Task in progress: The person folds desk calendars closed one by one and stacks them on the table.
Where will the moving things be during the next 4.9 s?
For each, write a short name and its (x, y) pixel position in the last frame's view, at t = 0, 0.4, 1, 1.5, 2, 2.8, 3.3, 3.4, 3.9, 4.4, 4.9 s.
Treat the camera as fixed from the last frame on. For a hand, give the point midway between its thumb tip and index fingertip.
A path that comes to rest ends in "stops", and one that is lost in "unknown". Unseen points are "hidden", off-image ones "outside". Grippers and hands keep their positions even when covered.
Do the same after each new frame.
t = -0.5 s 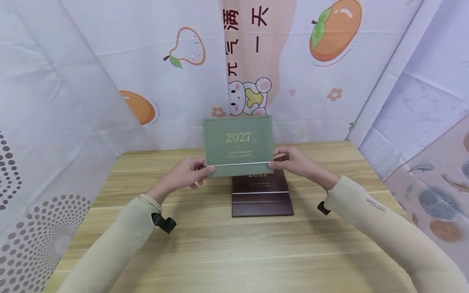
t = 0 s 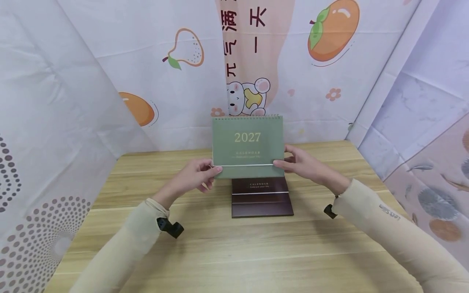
green 2027 desk calendar: (248, 147) (250, 147) (250, 148) (251, 148) (251, 148) (252, 155) (253, 160) (253, 160) (253, 164) (256, 165) (260, 169)
left hand: (215, 175) (218, 174) (222, 174) (221, 175) (223, 171) (223, 159) (231, 167) (230, 166) (224, 164) (228, 165) (230, 171)
right hand: (272, 159) (275, 156) (275, 157) (277, 158) (277, 155) (276, 152) (276, 154) (276, 155) (277, 157) (280, 157) (282, 160)

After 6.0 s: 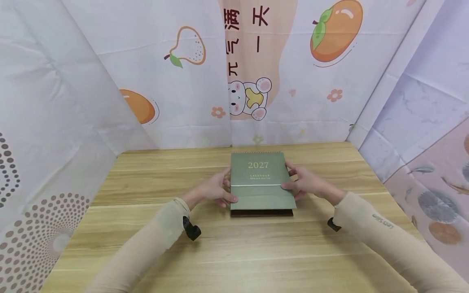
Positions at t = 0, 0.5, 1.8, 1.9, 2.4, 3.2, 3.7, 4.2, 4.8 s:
left hand: (234, 183) (235, 184) (235, 199) (236, 199) (235, 195) (233, 197) (237, 192) (236, 195) (236, 196)
right hand: (282, 174) (282, 177) (280, 186) (280, 186) (279, 188) (279, 188) (280, 186) (280, 190) (280, 190)

